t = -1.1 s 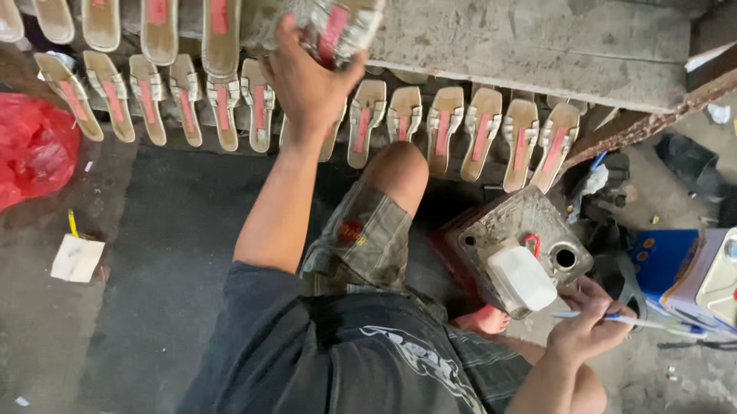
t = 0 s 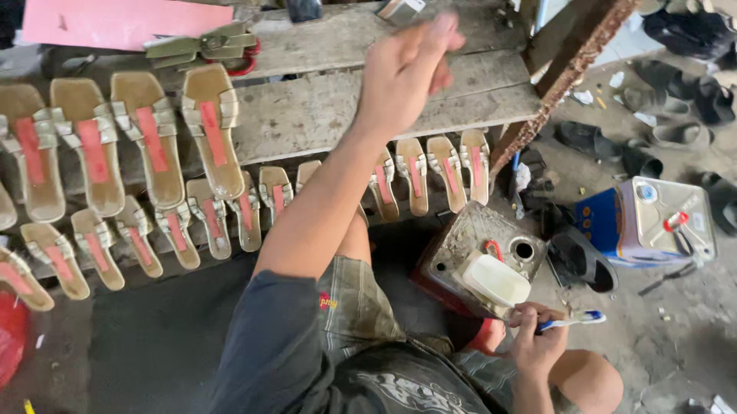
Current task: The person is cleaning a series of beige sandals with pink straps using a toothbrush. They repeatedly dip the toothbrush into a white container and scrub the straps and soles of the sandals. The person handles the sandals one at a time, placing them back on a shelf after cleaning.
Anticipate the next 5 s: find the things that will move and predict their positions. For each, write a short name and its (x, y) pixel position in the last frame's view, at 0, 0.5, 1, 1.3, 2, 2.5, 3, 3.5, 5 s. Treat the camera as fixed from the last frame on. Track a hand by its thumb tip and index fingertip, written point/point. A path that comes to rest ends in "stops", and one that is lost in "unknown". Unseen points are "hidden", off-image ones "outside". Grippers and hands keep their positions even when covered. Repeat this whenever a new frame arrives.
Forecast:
blue and white toothbrush: (564, 321) (539, 346) (543, 272) (523, 262) (512, 274) (531, 284) (484, 295) (490, 288) (491, 308)
beige sandal with pink strip and black insole: hidden hidden (526, 138) (487, 235) (435, 295) (437, 243) (466, 249) (466, 249) (483, 273)
left hand: (437, 32)/(448, 44) outside/(400, 6) (464, 248)/(472, 265) (446, 305)/(454, 316) (418, 276)/(417, 251) (441, 271)/(417, 214) (460, 294)/(456, 263) (462, 294)/(464, 268) (473, 310)/(476, 248)
right hand: (532, 310)/(541, 318) (507, 333)/(513, 341) (511, 286)/(516, 280) (476, 298)/(486, 268) (514, 281)/(508, 276) (547, 297)/(543, 293) (494, 311)/(493, 303) (498, 302)/(502, 290) (498, 309)/(502, 304)

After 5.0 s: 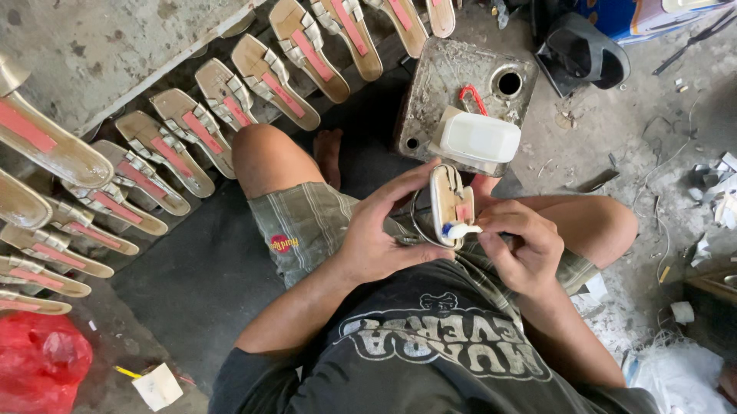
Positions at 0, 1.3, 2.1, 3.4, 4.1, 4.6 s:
blue and white toothbrush: (474, 229) (485, 235) (512, 134) (473, 198) (483, 227) (481, 230)
beige sandal with pink strip and black insole: (449, 207) (459, 250) (422, 215) (454, 232) (459, 240) (456, 232)
left hand: (447, 259)/(433, 174) (439, 269)/(442, 171) (376, 170)/(411, 165) (434, 220)/(426, 155) (431, 216)/(422, 156) (431, 213)/(419, 152)
right hand: (484, 227)/(487, 221) (501, 225)/(502, 222) (524, 147)/(519, 139) (489, 208)/(491, 198) (499, 218)/(503, 213) (503, 230)/(500, 222)

